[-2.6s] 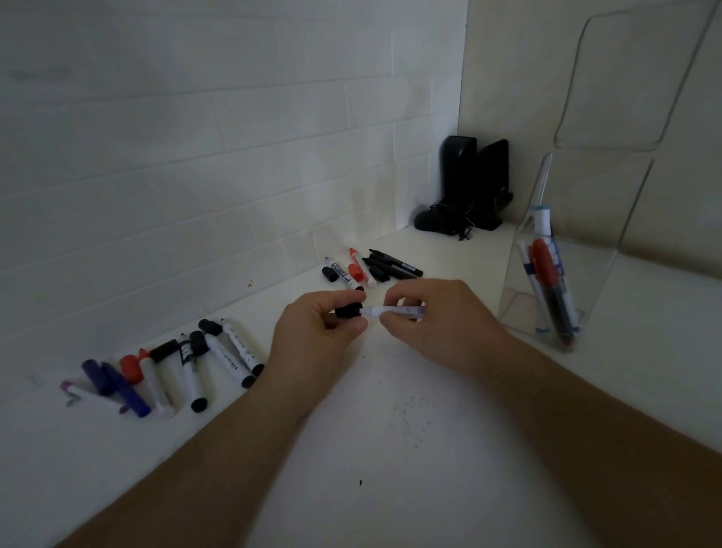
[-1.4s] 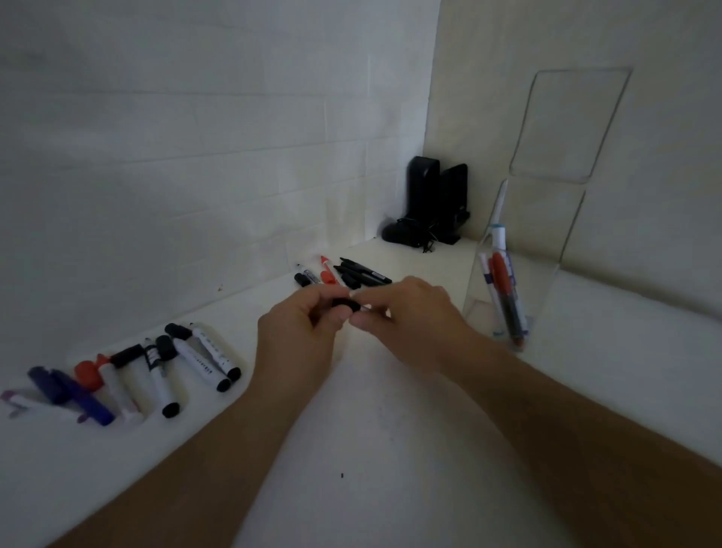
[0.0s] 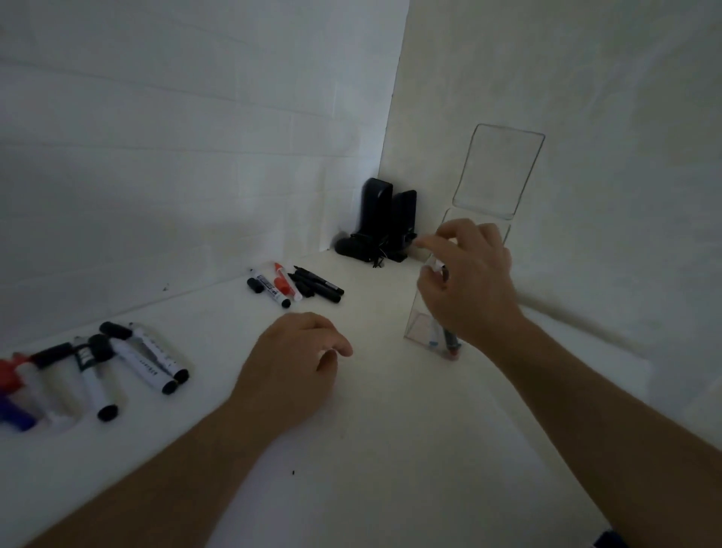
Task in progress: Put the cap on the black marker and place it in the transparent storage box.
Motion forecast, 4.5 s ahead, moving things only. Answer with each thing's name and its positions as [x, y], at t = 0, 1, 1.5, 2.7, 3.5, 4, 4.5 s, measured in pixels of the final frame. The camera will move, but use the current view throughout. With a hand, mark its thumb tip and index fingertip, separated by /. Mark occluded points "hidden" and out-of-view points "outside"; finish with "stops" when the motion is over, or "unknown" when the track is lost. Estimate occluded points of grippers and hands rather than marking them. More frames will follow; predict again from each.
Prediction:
white-barreled black marker: [271, 289] [283, 320] [289, 336] [335, 322] [333, 323] [329, 327] [327, 319]
black marker cap: [255, 285] hidden hidden [278, 323] [280, 324] [290, 327] [307, 320]
left hand: [327, 349]/[349, 348] [248, 320]/[254, 287] [280, 340]/[279, 314] [280, 328]/[296, 309] [285, 333]/[290, 315] [298, 332]/[303, 314] [314, 327]/[305, 305]
right hand: [427, 269]/[422, 242] [245, 290]/[242, 298] [304, 349]/[280, 339] [314, 314]/[329, 337] [319, 317]/[329, 334] [309, 324]/[322, 336] [320, 318]/[324, 331]

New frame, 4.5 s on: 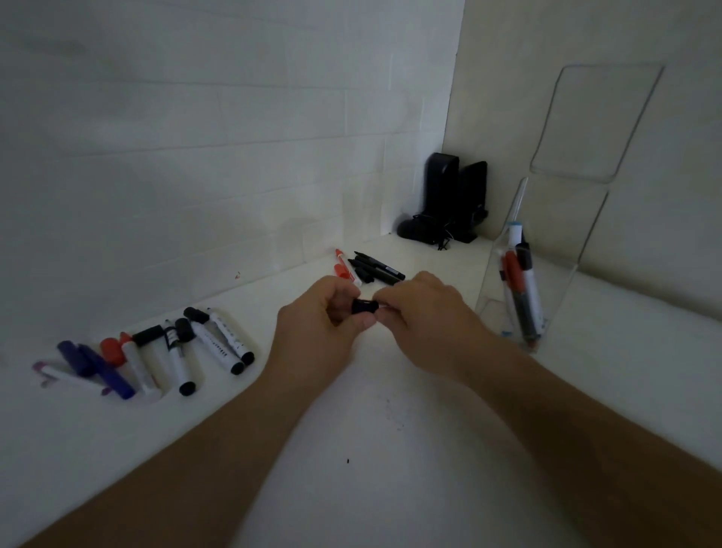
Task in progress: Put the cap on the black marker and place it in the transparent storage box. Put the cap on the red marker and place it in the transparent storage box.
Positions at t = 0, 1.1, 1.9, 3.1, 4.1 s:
white-barreled black marker: [384, 306] hidden [538, 294] stops
black marker cap: [364, 306] [536, 256] stops
white-barreled red marker: [347, 267] [347, 267] [335, 256] [391, 293] [391, 309]
red marker cap: [341, 271] [341, 271] [341, 271] [334, 302] [338, 310]
left hand: [370, 314]/[360, 292] [391, 352]/[405, 327] [324, 323]/[337, 284] [335, 312]/[342, 301] [339, 314]/[346, 300]
right hand: [376, 305]/[380, 318] [516, 272]/[541, 230] [339, 272]/[344, 276] [410, 323]/[388, 281] [378, 309]/[381, 313]

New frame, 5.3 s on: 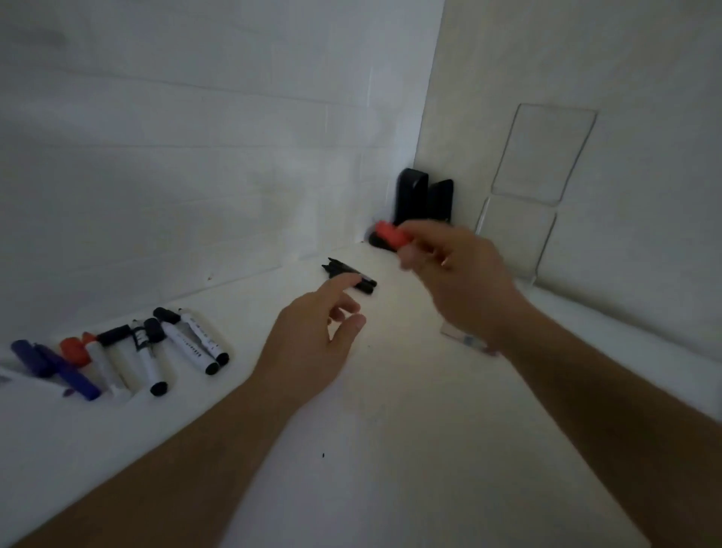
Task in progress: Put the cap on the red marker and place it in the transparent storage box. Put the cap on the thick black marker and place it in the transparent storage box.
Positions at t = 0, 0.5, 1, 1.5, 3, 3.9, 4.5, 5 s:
white-barreled red marker: [417, 247] [505, 287] [496, 306] stops
red marker cap: [390, 235] [507, 239] [493, 264] stops
thick black marker: [352, 281] [352, 281] [352, 281] [330, 277] [371, 309] [363, 313] [360, 316] [379, 291]
thick black marker cap: [339, 280] [339, 280] [339, 280] hidden [318, 312] [324, 312] [323, 314] [354, 286]
left hand: [361, 316]/[361, 279] [374, 346]/[386, 309] [340, 325]/[355, 318] [324, 319]/[344, 305] [323, 319]/[337, 297] [328, 315]/[335, 301] [329, 314]/[343, 305] [325, 295]/[341, 274]
right hand: [403, 248]/[392, 239] [506, 244]/[495, 230] [377, 270]/[373, 254] [332, 289]/[336, 287] [348, 308]/[355, 315] [344, 312]/[346, 313] [341, 314]/[342, 310] [365, 290]/[361, 295]

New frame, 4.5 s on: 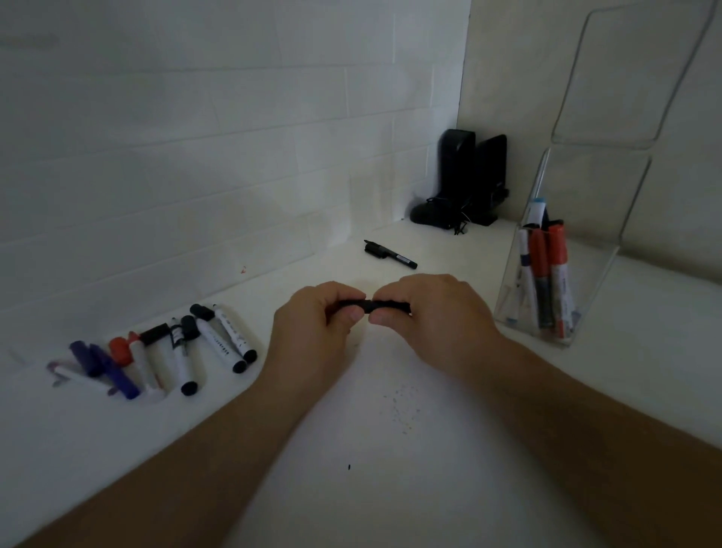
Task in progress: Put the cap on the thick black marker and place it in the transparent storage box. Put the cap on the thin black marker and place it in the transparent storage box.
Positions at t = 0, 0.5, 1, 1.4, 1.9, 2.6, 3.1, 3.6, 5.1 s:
thick black marker: [391, 306] [409, 278] [573, 267] [560, 302] [554, 292] stops
thick black marker cap: [351, 305] [379, 274] [571, 198] [555, 237] [551, 246] stops
thin black marker: [391, 254] [391, 254] [391, 254] [391, 254] [391, 254] [377, 323] [418, 308] [393, 313] [394, 325]
thin black marker cap: [375, 251] [375, 251] [375, 251] [375, 251] [375, 251] [359, 320] [365, 331] [341, 305] [363, 322]
left hand: [356, 306]/[369, 296] [346, 286]/[362, 261] [415, 359]/[446, 333] [403, 355]/[435, 341] [355, 314]/[377, 299] [360, 322]/[355, 312] [365, 332]/[367, 320] [338, 312]/[347, 304] [370, 329]/[359, 321]
right hand: [368, 306]/[371, 301] [391, 278]/[388, 283] [565, 206]/[553, 167] [546, 236]/[547, 221] [370, 262]/[375, 239] [366, 333]/[353, 320] [434, 324]/[417, 295] [375, 306]/[377, 315] [378, 324]/[367, 326]

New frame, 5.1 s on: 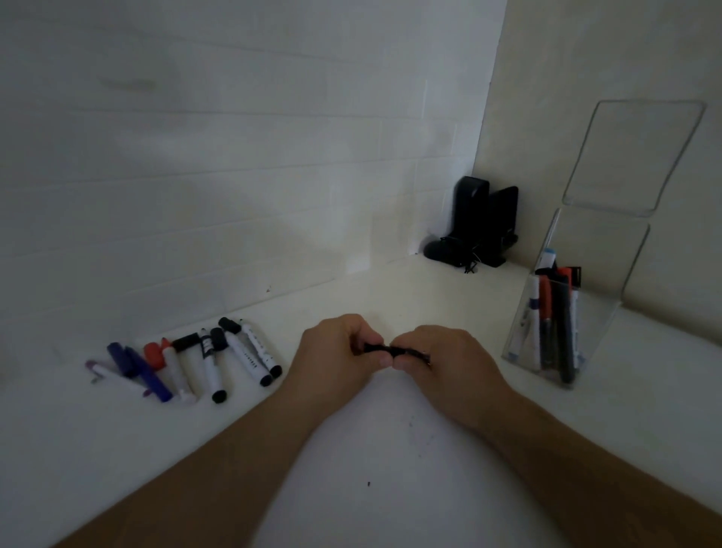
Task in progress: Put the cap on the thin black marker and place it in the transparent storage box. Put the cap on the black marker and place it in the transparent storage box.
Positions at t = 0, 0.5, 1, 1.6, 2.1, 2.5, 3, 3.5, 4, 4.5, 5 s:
thin black marker: [411, 354] [499, 254] [591, 314] hidden hidden hidden hidden hidden hidden hidden hidden
thin black marker cap: [376, 348] [479, 247] [588, 257] hidden hidden hidden hidden hidden hidden hidden hidden
white-barreled black marker: [261, 349] [261, 349] [261, 349] [250, 340] [242, 333] [323, 330] [342, 326] [353, 321] [350, 316] [330, 319] [341, 324]
black marker cap: [230, 325] [230, 325] [230, 325] [230, 325] [230, 325] [230, 325] [241, 316] [282, 299] [285, 308] [275, 295] [301, 311]
left hand: [390, 355]/[380, 347] [396, 339]/[395, 288] [392, 357]/[405, 324] [346, 313]/[366, 305] [171, 319]/[204, 306] [207, 303]/[228, 300] [240, 313]/[256, 308] [288, 304]/[287, 287] [281, 306]/[281, 298] [266, 294]/[280, 290] [289, 309]/[293, 294]
right hand: [397, 351]/[386, 352] [482, 263]/[475, 244] [594, 269]/[584, 242] [436, 317]/[434, 269] [247, 340]/[250, 358] [329, 340]/[320, 335] [351, 334]/[337, 319] [350, 330]/[345, 318] [346, 323]/[342, 314] [325, 321]/[316, 319] [326, 323]/[332, 331]

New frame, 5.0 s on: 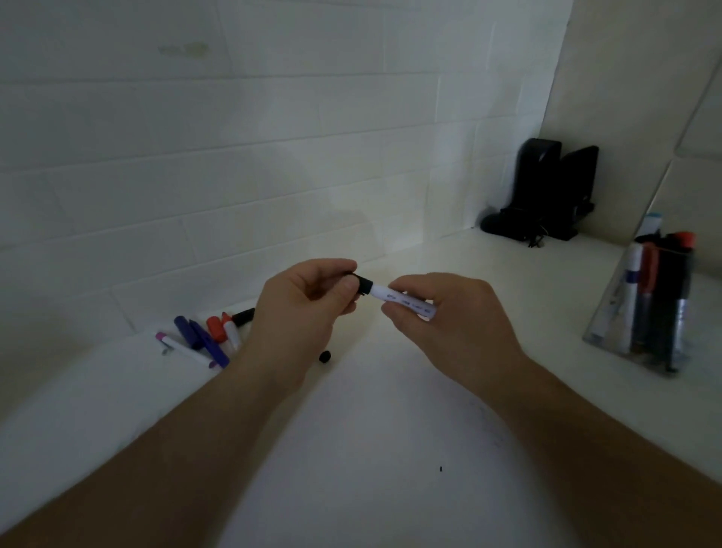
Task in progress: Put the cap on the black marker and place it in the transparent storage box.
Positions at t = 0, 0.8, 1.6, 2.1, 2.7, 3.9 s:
white-barreled black marker: [402, 299] [404, 311] outside [681, 321] stops
black marker cap: [361, 285] [366, 303] outside [686, 256] [684, 265] [684, 265]
white-barreled black marker: [324, 356] [324, 356] [324, 356] [324, 356] [324, 356] [408, 289]
black marker cap: [274, 314] [274, 314] [274, 314] [274, 314] [274, 314] [334, 277]
left hand: [348, 283]/[352, 267] [355, 299]/[371, 298] [425, 354]/[444, 324] [425, 368]/[444, 360] [239, 256]/[250, 256] [336, 275]/[345, 273]
right hand: [387, 298]/[393, 307] [382, 301]/[395, 318] outside/[710, 152] [702, 251]/[688, 255] [326, 309]/[338, 287] [413, 298]/[411, 304]

